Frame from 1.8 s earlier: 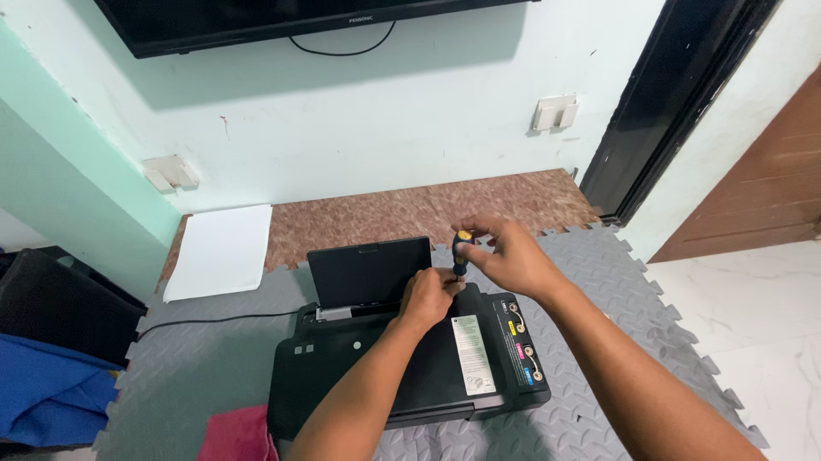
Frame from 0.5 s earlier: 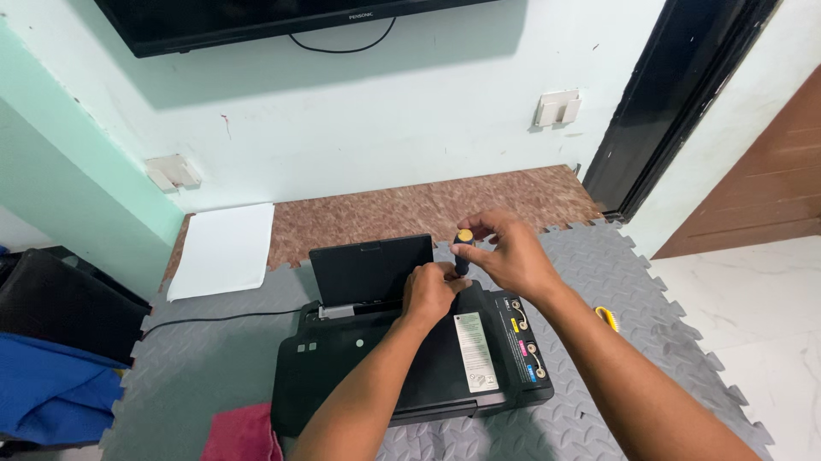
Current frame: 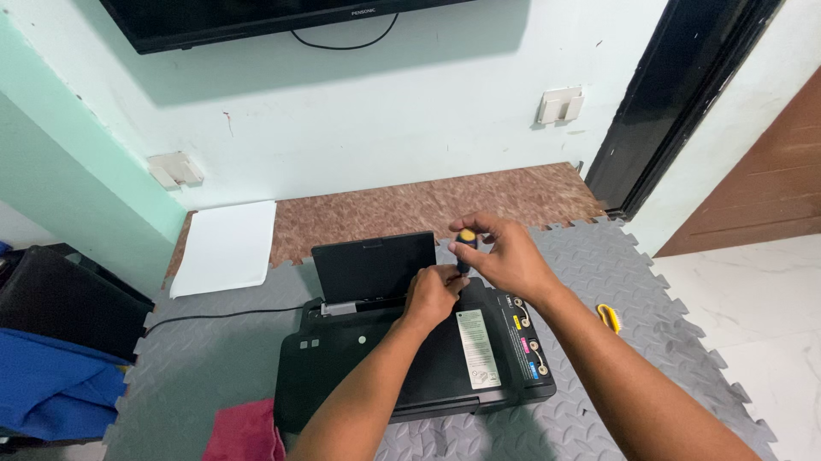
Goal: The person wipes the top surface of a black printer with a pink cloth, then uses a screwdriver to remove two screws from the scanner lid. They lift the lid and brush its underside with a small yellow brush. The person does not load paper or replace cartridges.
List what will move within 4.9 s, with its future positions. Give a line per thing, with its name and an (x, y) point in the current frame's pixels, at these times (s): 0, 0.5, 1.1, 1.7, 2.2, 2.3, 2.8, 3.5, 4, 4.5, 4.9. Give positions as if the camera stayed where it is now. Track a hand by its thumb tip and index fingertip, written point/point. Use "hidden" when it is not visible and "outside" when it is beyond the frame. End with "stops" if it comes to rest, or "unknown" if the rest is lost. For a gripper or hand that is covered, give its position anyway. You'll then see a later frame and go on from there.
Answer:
blue and yellow screwdriver: (466, 252) (462, 249) (464, 252) (465, 251) (469, 250) (469, 250) (482, 254) (491, 303) (500, 315) (533, 332) (590, 343)
small dark screw: hidden hidden hidden hidden hidden hidden hidden (453, 304) (419, 298) hidden hidden
left hand: (465, 282)/(461, 281) (467, 282)/(461, 277) (467, 282)/(460, 280) (464, 281)/(461, 277) (467, 281)/(464, 275) (466, 281)/(464, 275) (462, 284)/(462, 276) (455, 309)/(454, 300) (415, 300)/(416, 288) (450, 310)/(453, 308) (511, 337)/(509, 332)
right hand: (455, 246)/(456, 227) (461, 243)/(467, 220) (459, 246)/(467, 225) (458, 252)/(466, 226) (461, 250)/(470, 225) (463, 250)/(471, 226) (484, 249)/(489, 224) (503, 314)/(508, 296) (519, 331)/(523, 320) (556, 351)/(555, 340) (612, 363)/(612, 356)

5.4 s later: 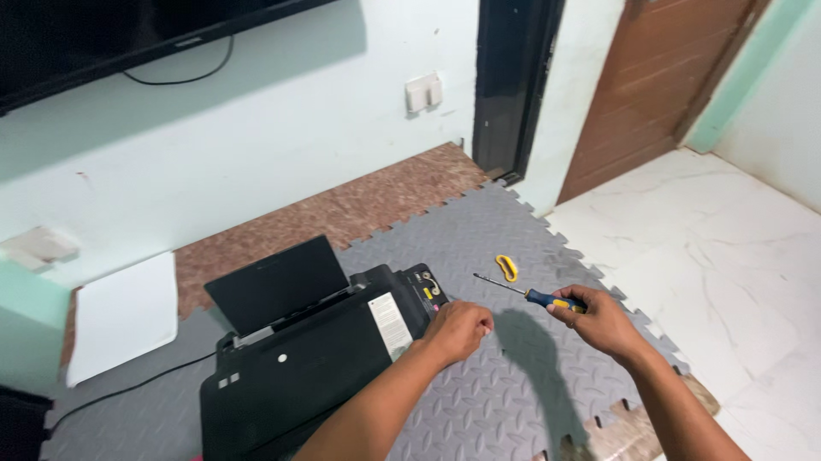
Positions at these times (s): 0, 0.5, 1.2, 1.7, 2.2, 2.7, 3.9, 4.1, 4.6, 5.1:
blue and yellow screwdriver: (532, 296) (553, 298) (545, 302) (531, 314) (515, 324) (511, 326) (429, 323) stops
left hand: (486, 327)/(488, 327) (501, 344)/(504, 344) (499, 344)/(502, 349) (491, 344)/(498, 341) (430, 333)/(435, 329) (366, 335)/(369, 326) (218, 335)/(214, 332) (217, 328)/(210, 321) (230, 319)/(231, 320) (232, 324)/(225, 323)
right hand: (550, 308)/(552, 306) (569, 318)/(574, 318) (561, 324)/(566, 325) (546, 328)/(555, 326) (531, 337)/(543, 325) (516, 330)/(530, 316) (361, 267)/(363, 267) (352, 267)/(353, 267) (337, 277)/(342, 271) (337, 280)/(342, 275)

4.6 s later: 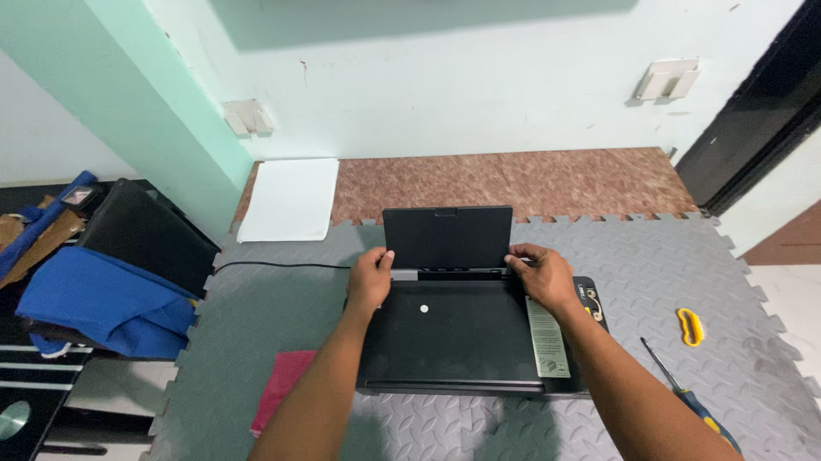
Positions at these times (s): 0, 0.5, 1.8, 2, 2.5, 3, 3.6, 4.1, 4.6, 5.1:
black printer paper support panel: (448, 238) (446, 241) (448, 237) (447, 237) (447, 236) (447, 235) (454, 214) (472, 241) (492, 282) (521, 278)
left hand: (391, 254)/(388, 254) (393, 261)/(384, 256) (392, 259)/(387, 257) (392, 260)/(386, 259) (391, 259)/(387, 258) (392, 258)/(389, 254) (396, 242)/(391, 237) (408, 221)/(406, 212) (476, 275)/(475, 275) (502, 270)/(502, 279)
right hand: (510, 258)/(513, 251) (505, 259)/(508, 255) (504, 257)/(509, 254) (504, 258)/(508, 255) (505, 256)/(508, 254) (507, 255)/(510, 250) (520, 234)/(516, 232) (551, 227)/(538, 234) (569, 240)/(557, 248) (642, 272)/(633, 277)

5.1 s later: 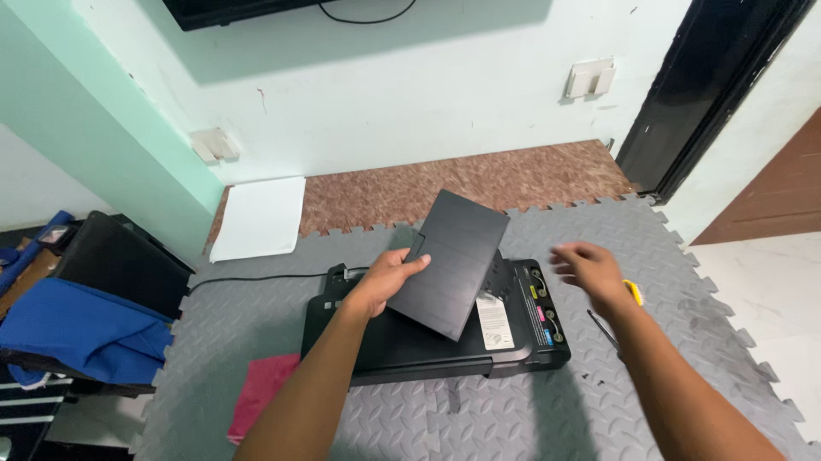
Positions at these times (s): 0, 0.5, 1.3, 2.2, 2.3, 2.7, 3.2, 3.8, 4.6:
black printer paper support panel: (449, 264) (455, 270) (430, 263) (387, 282) (390, 284) (386, 274) (388, 273) (381, 282) (372, 296)
small yellow brush: (634, 292) (626, 295) (585, 241) (445, 272) (446, 269) (451, 271) (447, 270) (459, 277) (444, 266)
left hand: (427, 257)/(433, 266) (436, 266)/(440, 273) (410, 264)/(416, 270) (371, 287)/(377, 290) (375, 292)/(380, 292) (370, 280)/(378, 286) (374, 281)/(380, 293) (365, 293)/(366, 310) (355, 305)/(360, 309)
right hand: (561, 250)/(556, 255) (625, 303)/(631, 298) (578, 252)/(587, 265) (443, 278)/(445, 298) (443, 274)/(443, 293) (450, 275)/(454, 297) (446, 276)/(452, 299) (459, 285)/(460, 309) (438, 280)/(443, 303)

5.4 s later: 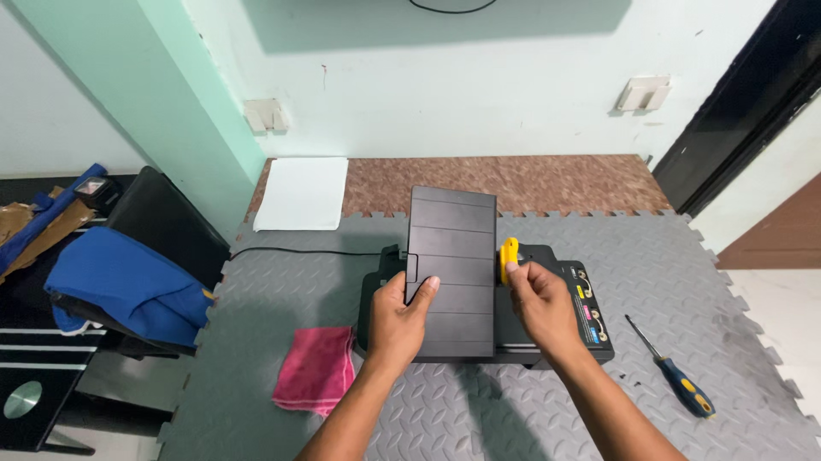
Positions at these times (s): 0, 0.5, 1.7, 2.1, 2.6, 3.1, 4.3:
black printer paper support panel: (452, 270) (450, 273) (450, 274) (443, 266) (442, 264) (438, 265) (437, 259)
small yellow brush: (509, 259) (505, 266) (507, 248) (503, 257) (525, 276) (495, 274) (496, 259)
left hand: (438, 277)/(427, 298) (433, 280)/(429, 290) (433, 283)/(433, 290) (426, 271)/(431, 275) (425, 271)/(428, 279) (422, 273)/(426, 276) (420, 264)/(426, 270)
right hand: (512, 268)/(512, 293) (508, 275)/(505, 300) (511, 256)/(510, 284) (511, 267)/(507, 290) (535, 282)/(529, 305) (501, 280)/(499, 306) (504, 270)/(498, 292)

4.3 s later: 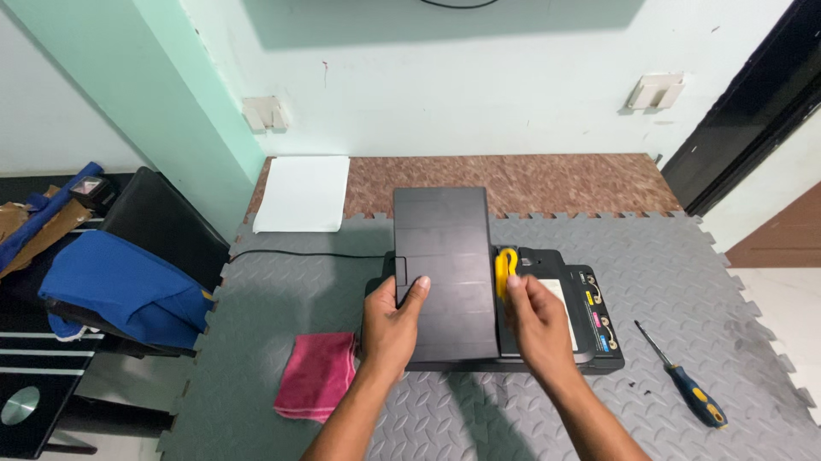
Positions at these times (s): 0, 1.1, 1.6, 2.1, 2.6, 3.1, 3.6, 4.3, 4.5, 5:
small yellow brush: (505, 270) (535, 264) (525, 273) (519, 284) (526, 285) (526, 269) (520, 283) (530, 285) (540, 275) (530, 274)
left hand: (425, 279)/(432, 284) (426, 289)/(431, 293) (420, 289)/(426, 296) (416, 286)/(421, 295) (427, 289)/(423, 308) (423, 286)/(427, 296) (414, 286)/(418, 299) (427, 294)/(431, 304) stops
right hand: (514, 282)/(507, 305) (542, 272)/(537, 302) (533, 283)/(526, 308) (529, 296)/(521, 318) (528, 290)/(524, 313) (526, 277)/(534, 306) (521, 289)/(525, 314) (532, 290)/(532, 314) (542, 280)/(541, 306) (534, 278)/(534, 306)

